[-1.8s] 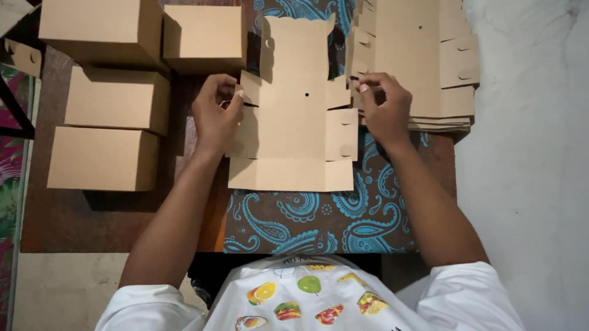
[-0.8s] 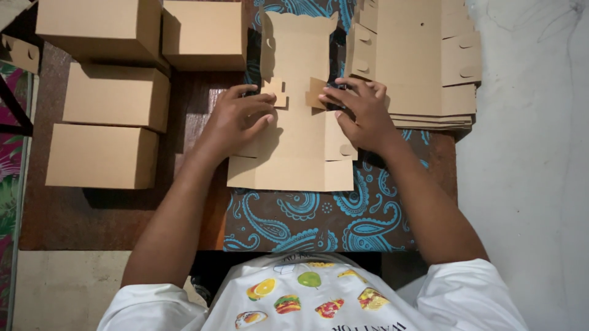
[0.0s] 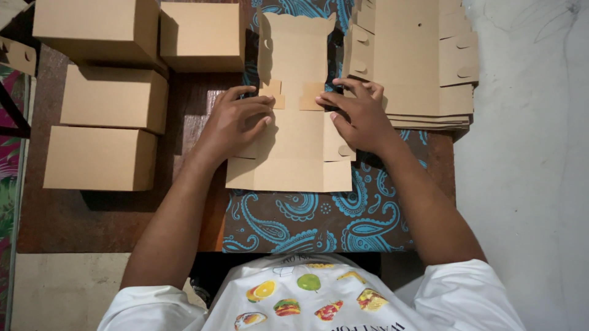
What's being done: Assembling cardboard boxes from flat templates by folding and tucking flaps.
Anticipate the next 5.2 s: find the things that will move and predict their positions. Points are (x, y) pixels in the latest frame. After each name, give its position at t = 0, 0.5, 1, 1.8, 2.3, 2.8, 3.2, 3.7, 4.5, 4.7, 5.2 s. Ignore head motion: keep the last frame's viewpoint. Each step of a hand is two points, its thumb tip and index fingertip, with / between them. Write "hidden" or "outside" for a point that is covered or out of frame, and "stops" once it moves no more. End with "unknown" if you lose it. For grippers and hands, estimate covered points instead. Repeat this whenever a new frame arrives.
left hand: (269, 120)/(271, 113) (269, 120)/(270, 112) (269, 121)/(270, 113) (267, 125)/(270, 115) (268, 121)/(271, 113) (269, 122)/(272, 114) (242, 114)/(240, 88) (245, 101)/(227, 87) (267, 163)/(277, 140) (265, 159)/(276, 141) (260, 161)/(276, 141)
right hand: (332, 116)/(321, 97) (331, 115)/(321, 97) (331, 115)/(321, 97) (326, 119)/(322, 97) (326, 122)/(322, 100) (327, 122)/(322, 100) (344, 103)/(344, 84) (347, 114)/(344, 92) (322, 159)/(311, 141) (323, 155)/(315, 143) (323, 150)/(316, 143)

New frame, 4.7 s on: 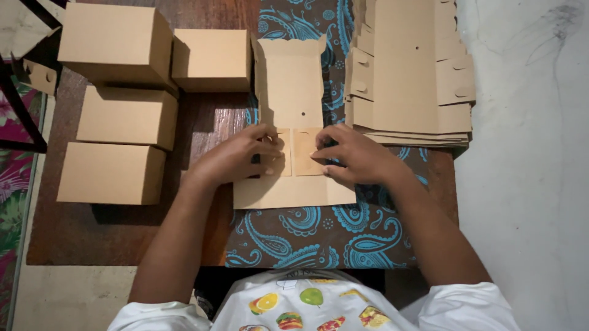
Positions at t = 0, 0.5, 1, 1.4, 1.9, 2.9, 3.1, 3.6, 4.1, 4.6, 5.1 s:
flat cardboard box template: (292, 125) (292, 125) (289, 122) (292, 110) (294, 96) (296, 72) (297, 73) (299, 72) (299, 73) (299, 72) (296, 76)
left hand: (268, 175)/(279, 157) (263, 177)/(279, 157) (267, 164)/(266, 160) (263, 146)/(266, 138) (264, 131)/(242, 121) (263, 136)/(263, 122) (277, 143)/(277, 126) (285, 152)/(290, 133) (281, 147)/(279, 145) (302, 157)/(297, 143) (264, 142)/(255, 144)
right hand: (324, 171)/(317, 160) (325, 166)/(317, 159) (323, 158)/(315, 152) (323, 152)/(316, 146) (332, 157)/(330, 131) (322, 141)/(324, 125) (322, 148)/(319, 131) (321, 152)/(318, 135) (331, 146)/(324, 138) (314, 145)/(310, 122) (344, 132)/(339, 128)

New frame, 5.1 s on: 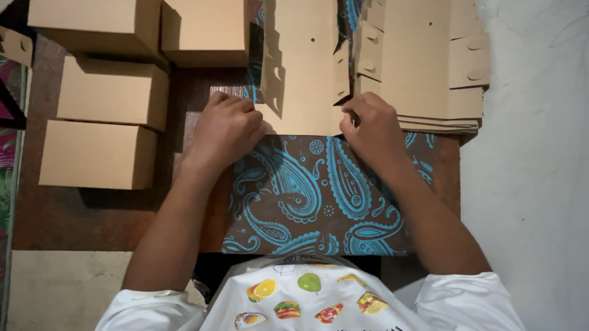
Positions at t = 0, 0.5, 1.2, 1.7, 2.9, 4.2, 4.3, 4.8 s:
flat cardboard box template: (300, 52) (296, 66) (304, 96) (295, 126) (299, 139) (293, 143) stops
left hand: (264, 123)/(253, 125) (279, 125)/(259, 145) (255, 141)/(261, 127) (265, 145)/(265, 127) (288, 133)/(278, 132) (289, 116)/(280, 74) (286, 117)/(276, 70) (285, 121)/(277, 74)
right hand: (349, 114)/(345, 111) (346, 116)/(344, 112) (349, 142)/(350, 136) (330, 131)/(325, 114) (300, 87)/(307, 63) (312, 115)/(318, 80) (322, 99)/(323, 64) (313, 110)/(319, 83)

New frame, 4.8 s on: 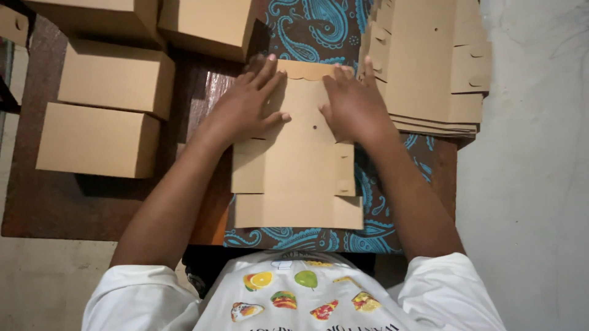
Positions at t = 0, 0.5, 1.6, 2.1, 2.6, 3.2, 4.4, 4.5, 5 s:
flat cardboard box template: (299, 139) (303, 138) (304, 138) (305, 139) (301, 125) (303, 122) (296, 141) stops
left hand: (291, 116)/(285, 69) (282, 101)/(273, 86) (242, 73)/(235, 73) (232, 47)/(249, 28) (289, 129)/(303, 108) (292, 147)/(303, 109) (341, 184)/(332, 183) (313, 135)/(315, 123) (294, 138)/(299, 121)
right hand: (319, 107)/(326, 80) (326, 101)/(331, 81) (328, 101)/(332, 83) (328, 101)/(333, 84) (329, 82)/(328, 56) (354, 51)/(347, 48) (325, 149)/(321, 143) (319, 152)/(315, 145) (305, 151)/(307, 126)

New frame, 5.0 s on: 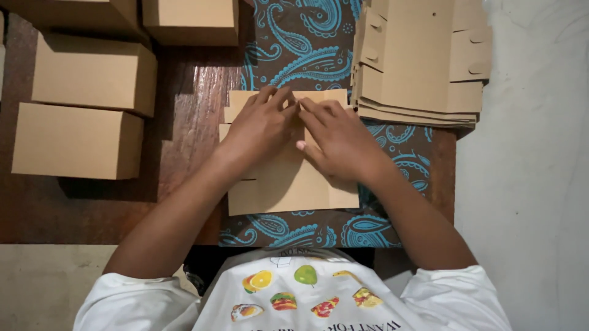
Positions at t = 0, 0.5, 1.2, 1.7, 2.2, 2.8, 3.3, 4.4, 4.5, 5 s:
flat cardboard box template: (290, 138) (292, 138) (288, 127) (290, 110) (290, 103) (289, 98) (289, 99) (293, 76) stops
left hand: (289, 132)/(293, 114) (272, 126)/(261, 96) (300, 200)/(293, 187) (295, 144)/(291, 140) (292, 159)/(309, 121) (271, 104)/(281, 104) (268, 162)/(284, 117) (249, 88)/(249, 75) (252, 88)/(241, 64) (239, 81)/(223, 62)
right hand: (299, 146)/(301, 119) (306, 148)/(315, 105) (306, 121)/(307, 88) (367, 64)/(356, 49) (304, 196)/(293, 151) (320, 145)/(314, 135) (314, 167)/(310, 143) (331, 60)/(344, 22) (315, 75)/(320, 62) (281, 119)/(278, 112)

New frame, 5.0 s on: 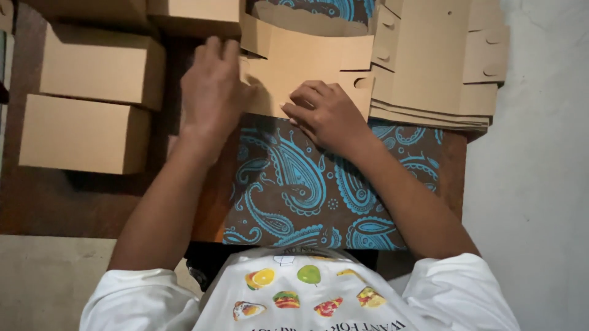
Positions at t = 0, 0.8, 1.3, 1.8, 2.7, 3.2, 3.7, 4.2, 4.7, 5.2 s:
flat cardboard box template: (304, 72) (305, 67) (302, 78) (301, 122) (293, 126) (300, 108) (303, 110) (299, 114) stops
left hand: (248, 77)/(232, 58) (270, 110)/(269, 95) (220, 80)/(218, 113) (304, 156)/(312, 123) (324, 82)/(326, 69) (348, 75)/(340, 72) (346, 90)/(334, 94) (333, 98)/(330, 99) (331, 77)/(340, 37) (339, 72)/(347, 33)
right hand: (290, 117)/(287, 110) (321, 78)/(327, 36) (361, 99)/(361, 97) (330, 109)/(325, 76) (345, 47)/(335, 14) (351, 13)/(348, 3) (349, 13)/(350, 4) (353, 22)/(346, 25) (347, 46)/(347, 17) (351, 58)/(351, 39)

